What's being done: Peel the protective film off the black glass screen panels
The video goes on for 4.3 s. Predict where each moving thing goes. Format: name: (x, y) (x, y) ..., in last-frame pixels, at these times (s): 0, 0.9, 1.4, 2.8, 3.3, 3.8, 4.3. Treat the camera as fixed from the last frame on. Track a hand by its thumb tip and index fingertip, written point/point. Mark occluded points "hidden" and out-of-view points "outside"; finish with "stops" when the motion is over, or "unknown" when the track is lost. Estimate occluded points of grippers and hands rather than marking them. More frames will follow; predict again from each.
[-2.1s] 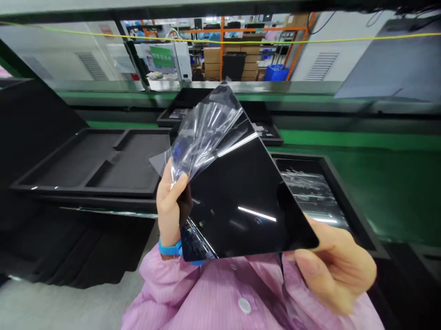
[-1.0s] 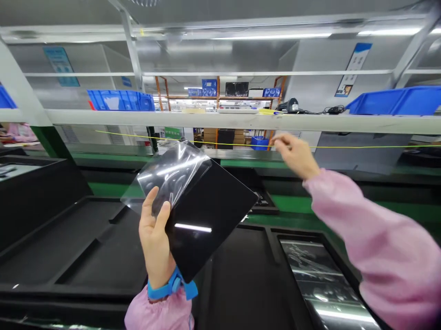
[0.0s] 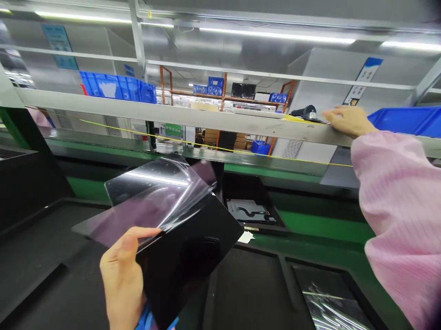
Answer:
black glass screen panel: (179, 234) (213, 220) (225, 191) (240, 187) (240, 185) (226, 183) (228, 186)
yellow sheet of red stickers: (296, 118) (322, 135) (269, 279) (245, 280) (242, 279) (235, 270) (218, 251)
clear protective film: (152, 202) (212, 218) (225, 191) (239, 185) (239, 184) (227, 181) (229, 184)
left hand: (136, 226)/(157, 232) (202, 211)/(205, 204) (237, 231)/(240, 231) (226, 255)/(238, 243) (226, 265)/(237, 251) (200, 232)/(209, 228) (192, 212)/(200, 210)

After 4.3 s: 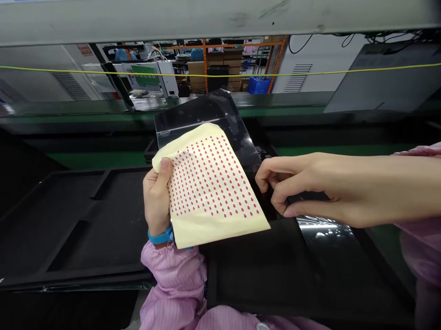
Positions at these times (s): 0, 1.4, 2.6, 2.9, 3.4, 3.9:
black glass screen panel: (210, 119) (207, 170) (175, 139) (185, 141) stops
yellow sheet of red stickers: (208, 188) (129, 171) (100, 166) (157, 157) outside outside
clear protective film: (210, 115) (203, 169) hidden hidden hidden hidden
left hand: (170, 156)/(182, 153) (91, 176)/(100, 169) (83, 178)/(72, 165) (137, 160)/(127, 144) unknown
right hand: (284, 206)/(287, 221) (219, 135)/(214, 138) (170, 140)/(170, 148) (206, 149)/(191, 122) outside (317, 109)/(304, 112)

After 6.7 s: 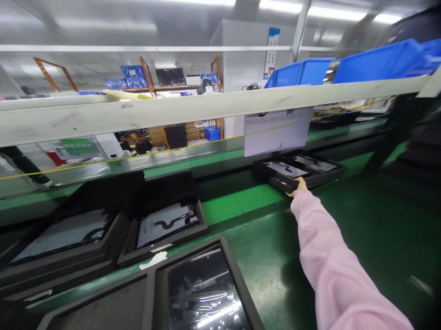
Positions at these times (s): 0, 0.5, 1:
black foam tray with two panels: (300, 169) (300, 203) outside
black foam tray: (152, 303) outside outside

